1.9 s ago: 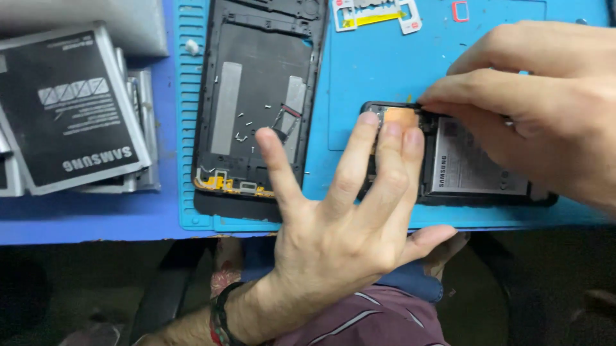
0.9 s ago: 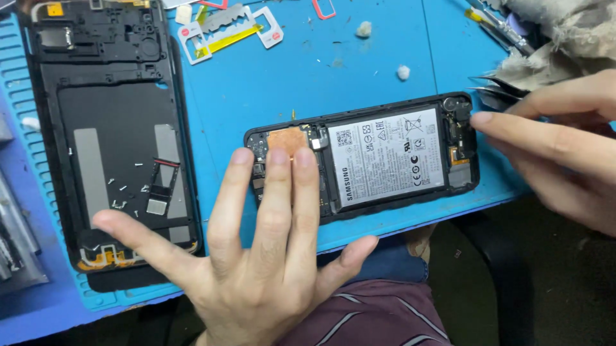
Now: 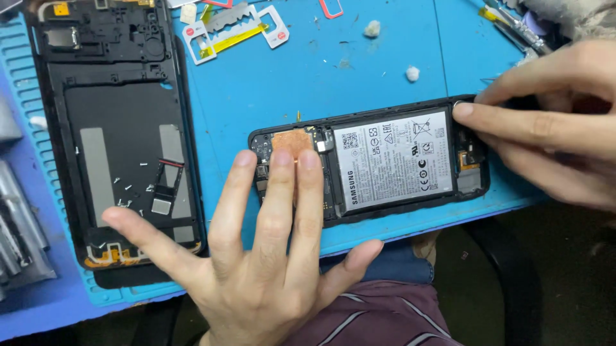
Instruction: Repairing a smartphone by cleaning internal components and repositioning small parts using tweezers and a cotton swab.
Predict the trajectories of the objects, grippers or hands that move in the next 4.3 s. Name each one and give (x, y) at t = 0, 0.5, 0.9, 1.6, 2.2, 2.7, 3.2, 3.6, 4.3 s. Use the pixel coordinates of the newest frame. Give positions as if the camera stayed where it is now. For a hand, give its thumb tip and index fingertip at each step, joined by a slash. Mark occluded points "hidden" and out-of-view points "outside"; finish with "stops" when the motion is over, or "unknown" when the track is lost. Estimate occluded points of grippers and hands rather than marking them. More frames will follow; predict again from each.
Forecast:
left hand: (390, 240)/(311, 153) (385, 247)/(307, 150) (377, 247)/(304, 151) (376, 247)/(304, 150) (375, 249)/(302, 147) (366, 247)/(304, 147) (369, 242)/(305, 146) (363, 248)/(300, 145) (346, 254)/(293, 148)
right hand: (483, 132)/(451, 107) (468, 98)/(502, 116) (462, 105)/(499, 121) (462, 103)/(499, 118) (460, 96)/(500, 112) (470, 89)/(449, 79) (451, 87)/(434, 83) (387, 92)/(381, 90) (295, 98)/(309, 100)

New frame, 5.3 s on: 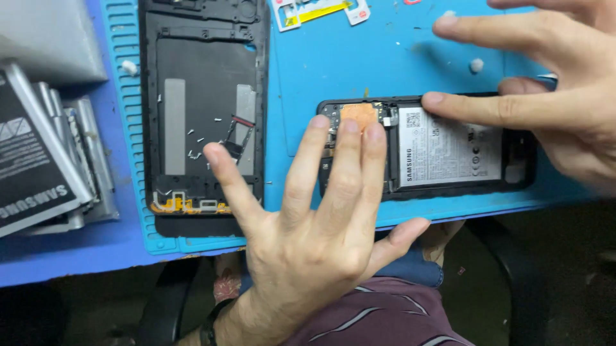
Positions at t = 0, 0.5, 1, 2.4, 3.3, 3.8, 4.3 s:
left hand: (439, 221)/(374, 125) (445, 212)/(371, 127) (451, 211)/(372, 129) (455, 224)/(371, 123) (565, 167)/(520, 78) (533, 149)/(490, 76) (523, 175)/(494, 93)

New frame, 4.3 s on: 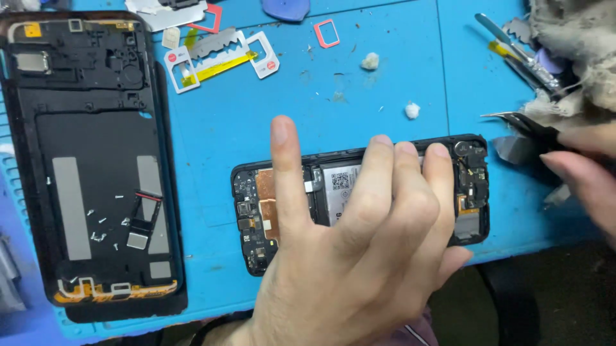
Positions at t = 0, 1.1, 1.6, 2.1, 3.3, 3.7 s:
flat metal pry tool: (527, 154) (527, 154) (527, 154) (564, 166) hidden hidden
frayed grey cloth rag: (582, 77) hidden (569, 101) stops
left hand: (476, 239)/(438, 150) (475, 233)/(430, 157) (470, 231)/(428, 159) (468, 234)/(427, 164) (468, 226)/(429, 160) (464, 220)/(432, 161)

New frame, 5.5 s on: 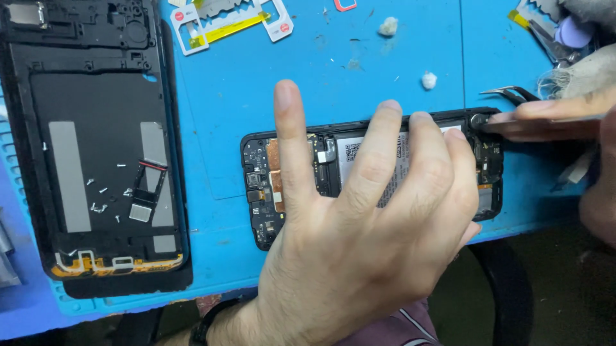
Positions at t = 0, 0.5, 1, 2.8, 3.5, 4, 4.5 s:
left hand: (487, 193)/(451, 137) (476, 181)/(453, 138) (481, 176)/(456, 138) (505, 209)/(475, 139) (487, 174)/(472, 145) (537, 223)/(473, 141) (544, 240)/(482, 154)

